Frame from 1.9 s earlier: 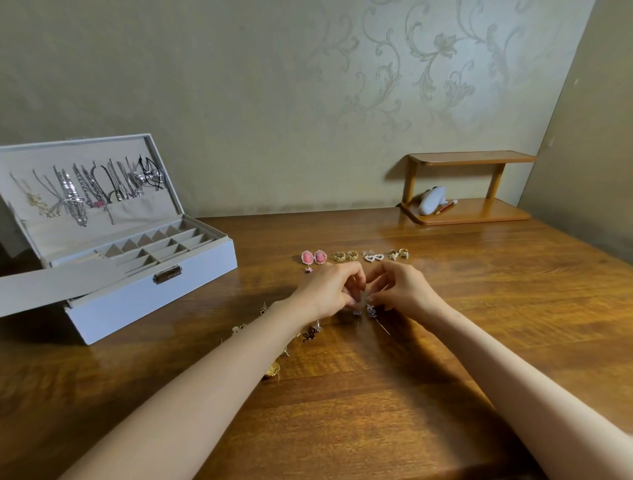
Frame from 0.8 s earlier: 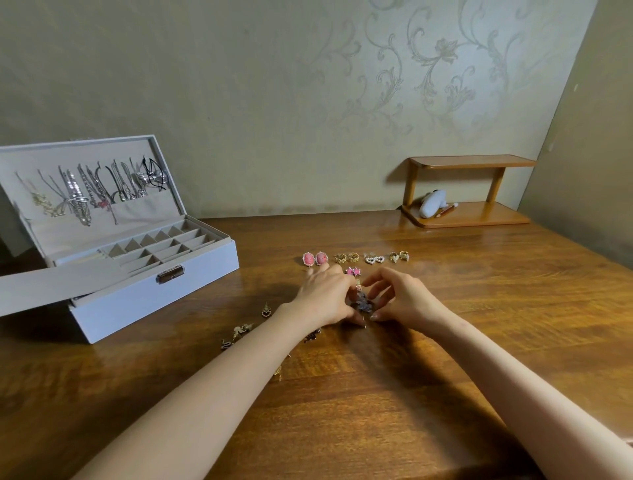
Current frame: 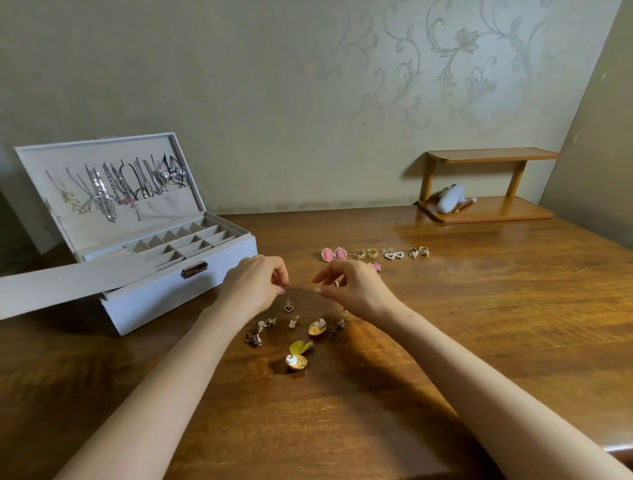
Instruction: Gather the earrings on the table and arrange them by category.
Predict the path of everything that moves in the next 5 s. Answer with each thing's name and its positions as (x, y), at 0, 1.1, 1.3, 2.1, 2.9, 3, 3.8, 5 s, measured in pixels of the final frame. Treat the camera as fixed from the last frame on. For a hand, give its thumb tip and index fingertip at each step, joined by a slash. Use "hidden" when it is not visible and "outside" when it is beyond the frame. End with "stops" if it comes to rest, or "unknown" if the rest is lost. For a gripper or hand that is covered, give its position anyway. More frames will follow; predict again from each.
small heart earring: (289, 306) (292, 305) (294, 303) (295, 308) (296, 306) (297, 307) (336, 287) (418, 290)
small heart earring: (271, 322) (271, 322) (271, 322) (267, 302) (270, 304) (272, 306) (327, 290) (401, 290)
left hand: (285, 286)/(289, 281) (287, 313)/(277, 307) (282, 295)/(275, 294) (276, 295)/(274, 300) (273, 294)/(281, 296) (269, 297)/(279, 297) (329, 284)/(326, 281) (410, 281)/(398, 282)
right hand: (316, 287)/(313, 281) (289, 296)/(293, 295) (292, 294)/(294, 292) (295, 303)/(294, 299) (298, 292)/(296, 289) (294, 299)/(292, 294) (341, 285)/(341, 282) (414, 282)/(415, 281)

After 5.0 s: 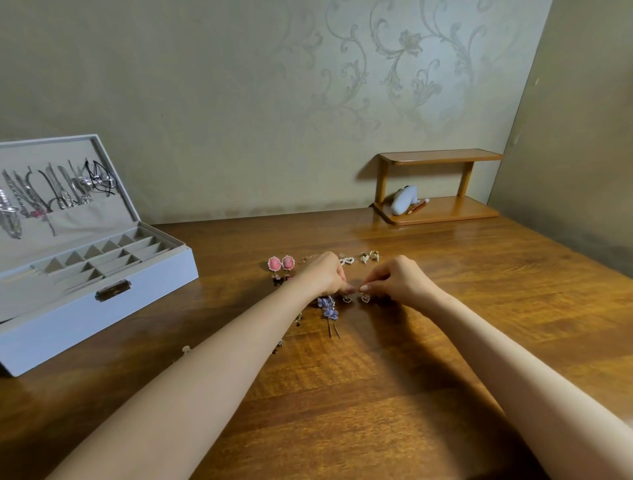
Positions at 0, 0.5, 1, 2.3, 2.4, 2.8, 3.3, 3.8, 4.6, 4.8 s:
small heart earring: (365, 298) (354, 279) (352, 277) (345, 282) (345, 282) (345, 282) (345, 282) hidden hidden hidden
small heart earring: (348, 299) (343, 280) (342, 277) (336, 281) (336, 281) (336, 281) hidden hidden hidden hidden
small cream earring: hidden hidden hidden (230, 345) (232, 346) (231, 340) (266, 308) (366, 314) (362, 296) (360, 293)
small cream earring: (186, 350) (186, 350) (186, 350) (186, 350) (183, 354) (209, 337) (242, 315) (292, 307) (352, 298) (348, 294)
left hand: (358, 288)/(347, 289) (351, 268)/(339, 269) (343, 261)/(329, 262) (213, 336)/(193, 326) (210, 343)/(186, 331) (192, 350)/(175, 340) (249, 311)/(247, 306) (342, 309)/(348, 309) (351, 293)/(353, 288) (350, 286)/(352, 282)
right hand: (361, 290)/(362, 289) (352, 270)/(350, 269) (350, 266)/(351, 266) (222, 331)/(231, 324) (224, 333)/(233, 326) (227, 329)/(235, 325) (263, 301)/(270, 302) (363, 310)/(365, 314) (365, 288)/(360, 288) (364, 283)/(359, 284)

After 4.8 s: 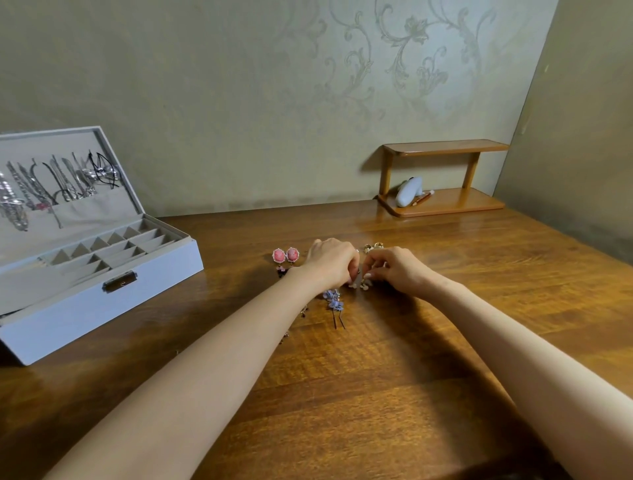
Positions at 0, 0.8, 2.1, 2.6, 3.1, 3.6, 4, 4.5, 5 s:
round gold and orange earring: (231, 380) (231, 380) hidden hidden (374, 298) (376, 264) (373, 253) (374, 248) (372, 258)
round gold and orange earring: (259, 338) (259, 338) (296, 306) (384, 287) (396, 294) (391, 261) stops
left hand: (354, 277)/(356, 274) (293, 286)/(292, 281) (293, 324)/(285, 315) (367, 296)/(362, 289) (381, 290)/(379, 279) (382, 256)/(379, 252) (378, 246)/(374, 242) (388, 235)/(384, 237) (374, 254)/(376, 251)
right hand: (368, 275)/(364, 276) (312, 279)/(309, 278) (302, 300)/(298, 296) (387, 286)/(379, 282) (398, 288)/(393, 286) (398, 254)/(389, 252) (397, 252)/(389, 248) (382, 239)/(386, 238) (389, 251)/(388, 245)

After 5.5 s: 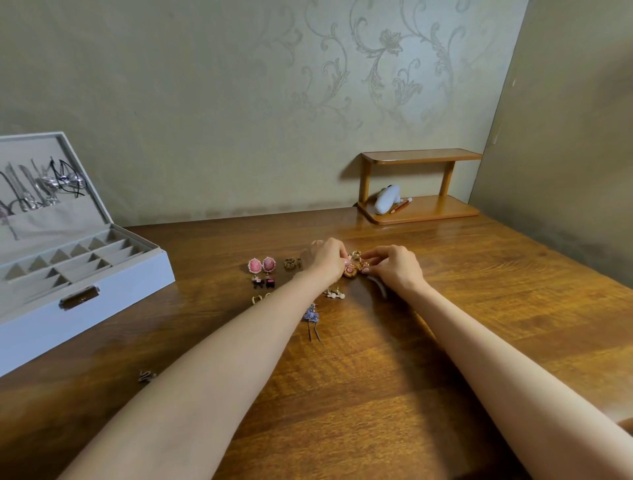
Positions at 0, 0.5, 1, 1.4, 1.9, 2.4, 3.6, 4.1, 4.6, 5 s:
dark metal bow earring: (146, 376) (146, 376) (146, 376) (146, 376) (154, 354) (171, 360) (252, 332) (358, 346) (346, 323) (343, 314)
dark metal bow earring: (253, 353) (253, 353) (253, 353) (253, 353) (253, 353) (247, 355) (276, 331) (368, 341) (362, 320) (356, 314)
left hand: (348, 258)/(349, 258) (328, 303)/(315, 288) (171, 340)/(167, 330) (137, 358)/(138, 351) (172, 350)/(163, 336) (189, 346)/(176, 344) (256, 319)/(259, 316) (361, 327)/(356, 324) (345, 305)/(343, 303) (338, 297)/(339, 298)
right hand: (365, 269)/(361, 257) (333, 276)/(332, 270) (203, 322)/(202, 314) (158, 370)/(156, 360) (148, 345)/(169, 339) (240, 361)/(230, 349) (277, 328)/(264, 322) (366, 331)/(353, 307) (366, 317)/(352, 296) (356, 309)/(346, 292)

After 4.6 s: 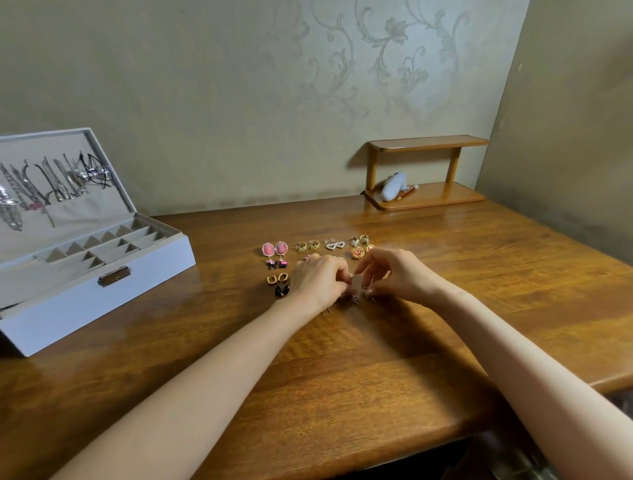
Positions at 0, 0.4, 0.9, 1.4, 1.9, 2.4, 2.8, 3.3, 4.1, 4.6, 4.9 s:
yellow-green earring: (225, 348) (225, 348) (225, 348) (225, 348) (227, 346) (227, 334) (271, 316) (316, 296) (369, 272) stops
yellow-green earring: (234, 346) (234, 346) (234, 346) (234, 346) (237, 345) (233, 346) (288, 322) (386, 273) (380, 269) stops
left hand: (353, 282)/(351, 281) (347, 275)/(347, 276) (339, 270)/(338, 264) (245, 315)/(243, 307) (239, 342)/(231, 335) (233, 320)/(228, 321) (272, 307)/(272, 298) (371, 267)/(369, 266) (372, 265)/(365, 265) (344, 248)/(338, 246) (309, 265)/(304, 270)
right hand: (372, 293)/(359, 274) (364, 286)/(354, 270) (360, 274)/(356, 266) (285, 305)/(280, 299) (235, 343)/(241, 330) (229, 347)/(240, 334) (290, 318)/(286, 311) (388, 272)/(386, 269) (381, 262)/(382, 261) (392, 245)/(391, 248) (386, 253)/(385, 255)

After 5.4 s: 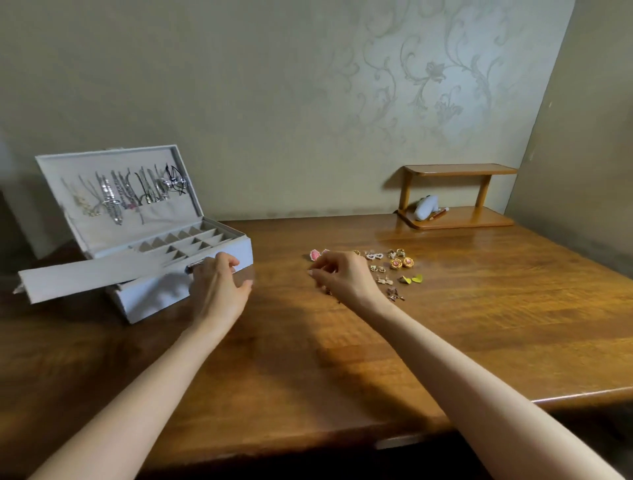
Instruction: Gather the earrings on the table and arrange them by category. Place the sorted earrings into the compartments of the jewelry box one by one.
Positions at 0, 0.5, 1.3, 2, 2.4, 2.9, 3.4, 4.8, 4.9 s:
white jewelry box: (161, 245) (159, 246) (173, 255) (208, 273) stops
pink oval earring: (315, 254) (315, 254) (315, 254) (315, 254) (315, 254) (315, 254) (313, 256) (258, 257) (257, 256)
pink oval earring: (324, 254) (324, 254) (324, 254) (324, 254) (324, 254) (324, 254) (323, 256) (265, 259) (263, 262)
left hand: (248, 280)/(234, 265) (182, 272)/(179, 257) (182, 285)/(180, 276) (208, 326)/(202, 315) (230, 312)/(220, 313) (308, 240)/(312, 233) (303, 248)/(308, 249) (246, 242)/(259, 249) (248, 244)/(262, 252)
right hand: (311, 271)/(309, 272) (219, 259)/(210, 243) (234, 264)/(221, 255) (270, 300)/(262, 298) (274, 298)/(269, 297) (330, 244)/(326, 240) (328, 251)/(321, 248) (266, 260)/(268, 255) (265, 260)/(268, 255)

